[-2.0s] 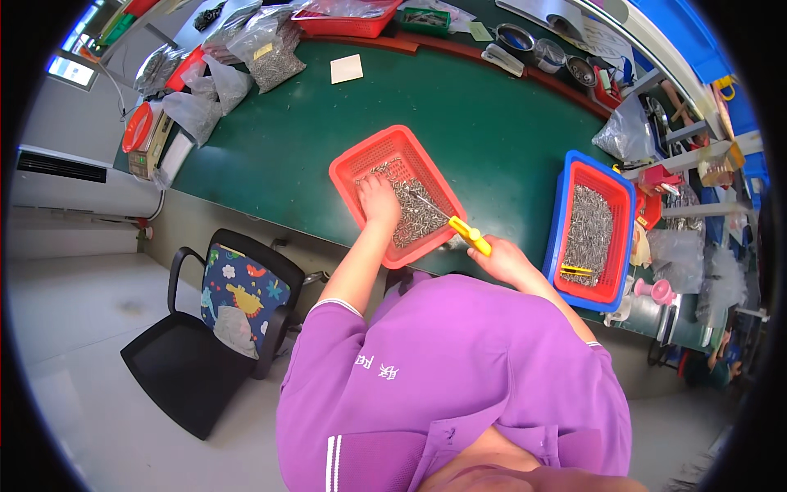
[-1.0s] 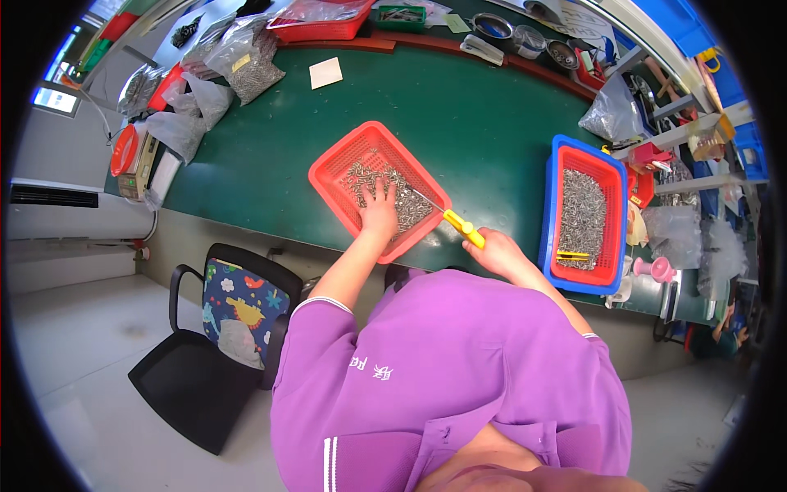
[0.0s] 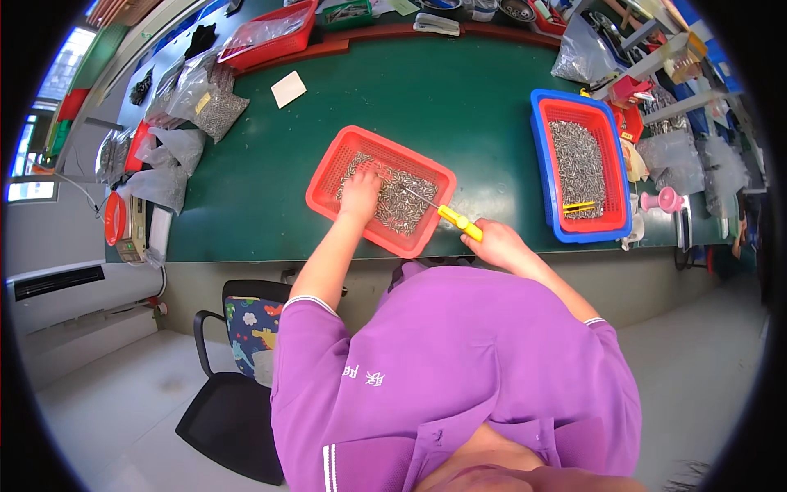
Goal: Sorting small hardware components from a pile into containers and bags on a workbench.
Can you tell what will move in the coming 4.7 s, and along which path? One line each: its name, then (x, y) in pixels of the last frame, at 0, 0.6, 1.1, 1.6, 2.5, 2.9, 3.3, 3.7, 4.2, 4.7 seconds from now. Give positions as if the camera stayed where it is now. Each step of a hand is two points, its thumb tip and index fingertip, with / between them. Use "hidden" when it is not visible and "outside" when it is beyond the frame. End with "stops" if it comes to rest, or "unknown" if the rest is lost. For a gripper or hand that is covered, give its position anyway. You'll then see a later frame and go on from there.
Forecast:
yellow-handled long lighter: (453, 218) (445, 240) (440, 244) (443, 240) (453, 235) (450, 234) (438, 247) (436, 251) (441, 256) (455, 255)
left hand: (371, 195)/(375, 180) (355, 191)/(360, 190) (367, 206)/(381, 210) (375, 192)/(389, 191) (367, 181)/(371, 178) (366, 185)/(376, 180) (354, 185)/(360, 182) (351, 189)/(351, 188) (365, 200)/(370, 199) (350, 230)/(351, 209)
right hand: (464, 239)/(478, 236) (454, 262)/(470, 259) (449, 266)/(466, 264) (451, 265)/(467, 264) (458, 259)/(473, 263) (455, 259)/(471, 261) (447, 271)/(464, 271) (446, 274)/(462, 275) (452, 280)/(468, 279) unknown

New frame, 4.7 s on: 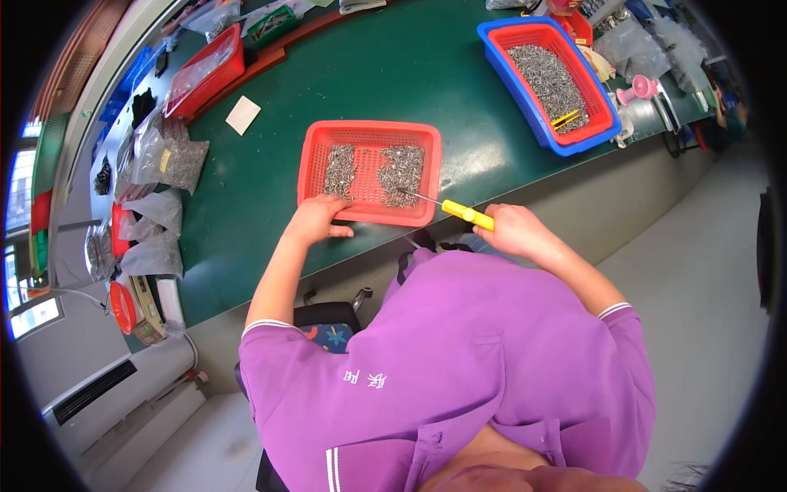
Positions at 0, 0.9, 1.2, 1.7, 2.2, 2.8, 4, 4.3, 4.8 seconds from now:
yellow-handled long lighter: (464, 206) (485, 195) (481, 195) (459, 205) (465, 209) (464, 226) (443, 209) (440, 210) (436, 212)
red perforated plastic basket: (370, 172) (399, 167) (399, 167) (399, 167) (399, 167) (399, 167) (399, 167) (399, 167) (394, 178)
pile of small metal parts: (381, 173) (396, 155) (394, 153) (397, 158) (398, 161) (393, 168) (399, 182) (398, 179) (392, 181)
left hand: (353, 223)/(346, 203) (427, 189)/(414, 170) (421, 195)/(410, 171) (428, 201)/(412, 180) (425, 203)/(412, 184) (423, 210)/(411, 181) (398, 191)/(382, 157) (397, 194)/(388, 175) (365, 182)/(354, 159)

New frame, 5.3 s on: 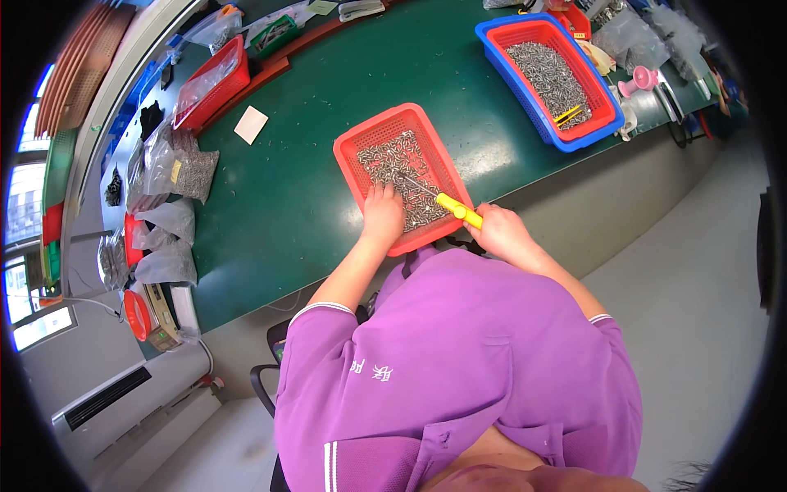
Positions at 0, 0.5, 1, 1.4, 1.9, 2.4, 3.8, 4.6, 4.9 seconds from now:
yellow-handled long lighter: (453, 205) (459, 206) (466, 192) (473, 195) (451, 205) (460, 199) (475, 196) (476, 186) (476, 195)
left hand: (400, 208)/(394, 194) (405, 198)/(395, 170) (411, 174)/(389, 144) (426, 182)/(417, 153) (413, 191)/(390, 166) (403, 183)/(383, 156) (414, 197)/(413, 174) (422, 179)/(418, 157) (420, 191)/(411, 163)
right hand: (467, 224)/(482, 220) (474, 226)/(489, 221) (480, 214)/(496, 209) (486, 217)/(501, 213) (467, 223)/(481, 216) (474, 221)/(489, 215) (489, 217)/(503, 211) (490, 207)/(506, 203) (491, 215)/(506, 211)

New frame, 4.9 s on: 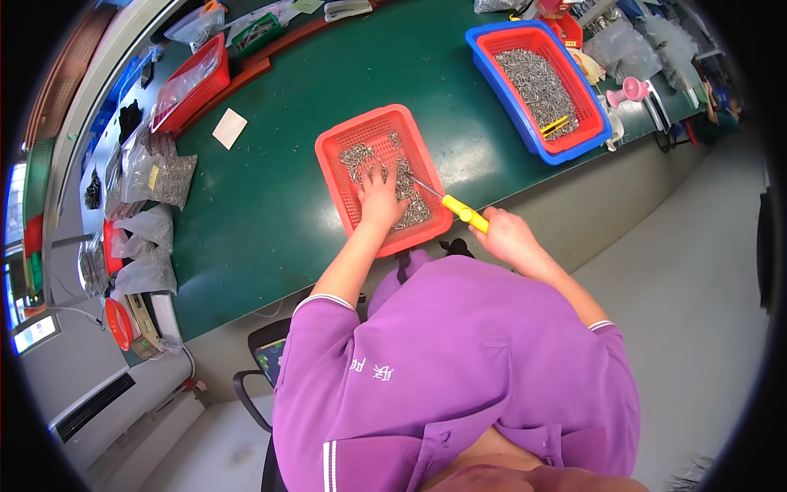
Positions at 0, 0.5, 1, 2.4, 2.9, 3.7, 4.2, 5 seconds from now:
yellow-handled long lighter: (457, 207) (438, 198) (452, 191) (447, 216) (421, 206) (393, 200) (387, 204) (385, 198)
red perforated plastic basket: (384, 180) (384, 180) (384, 180) (331, 186) stops
pile of small metal parts: (389, 187) (392, 187) (399, 192) (328, 189) (328, 188) (333, 185) (336, 186) (345, 184)
left hand: (400, 199)/(392, 171) (385, 187)/(380, 168) (402, 184)/(390, 157) (319, 150)/(319, 136) (354, 200)/(348, 183) (350, 195)/(335, 175) (349, 207)/(329, 187) (350, 205)/(328, 189)
right hand: (472, 227)/(488, 223) (453, 219)/(470, 211) (466, 213)/(482, 208) (461, 237)/(475, 232) (436, 226)/(451, 219) (408, 218)/(425, 211) (402, 222)/(420, 215) (400, 217)/(418, 209)

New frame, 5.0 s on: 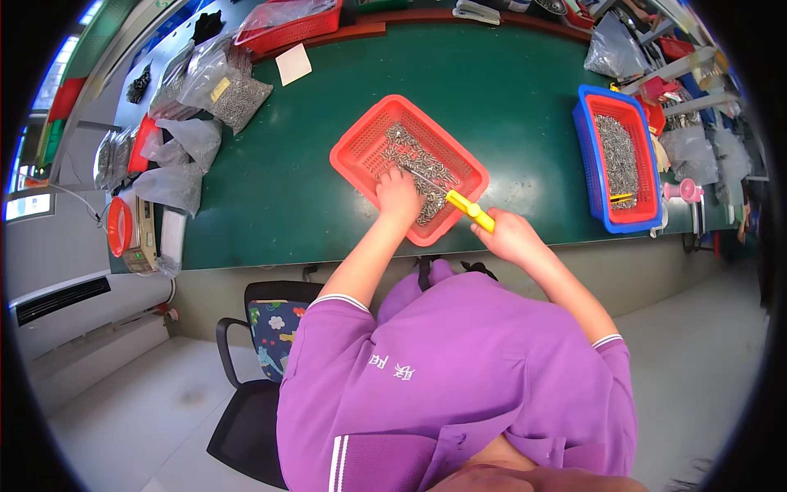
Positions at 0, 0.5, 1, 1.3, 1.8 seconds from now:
yellow-handled long lighter: (464, 204) (472, 195) (478, 209) (479, 215) (488, 230)
left hand: (415, 195)/(399, 172) (415, 160)/(401, 132) (401, 175)/(404, 154) (405, 194)/(417, 166) (401, 187)/(415, 171)
right hand: (474, 228)/(489, 226) (482, 219)/(497, 219) (486, 233)/(500, 232) (487, 239)/(501, 238) (500, 254)/(513, 251)

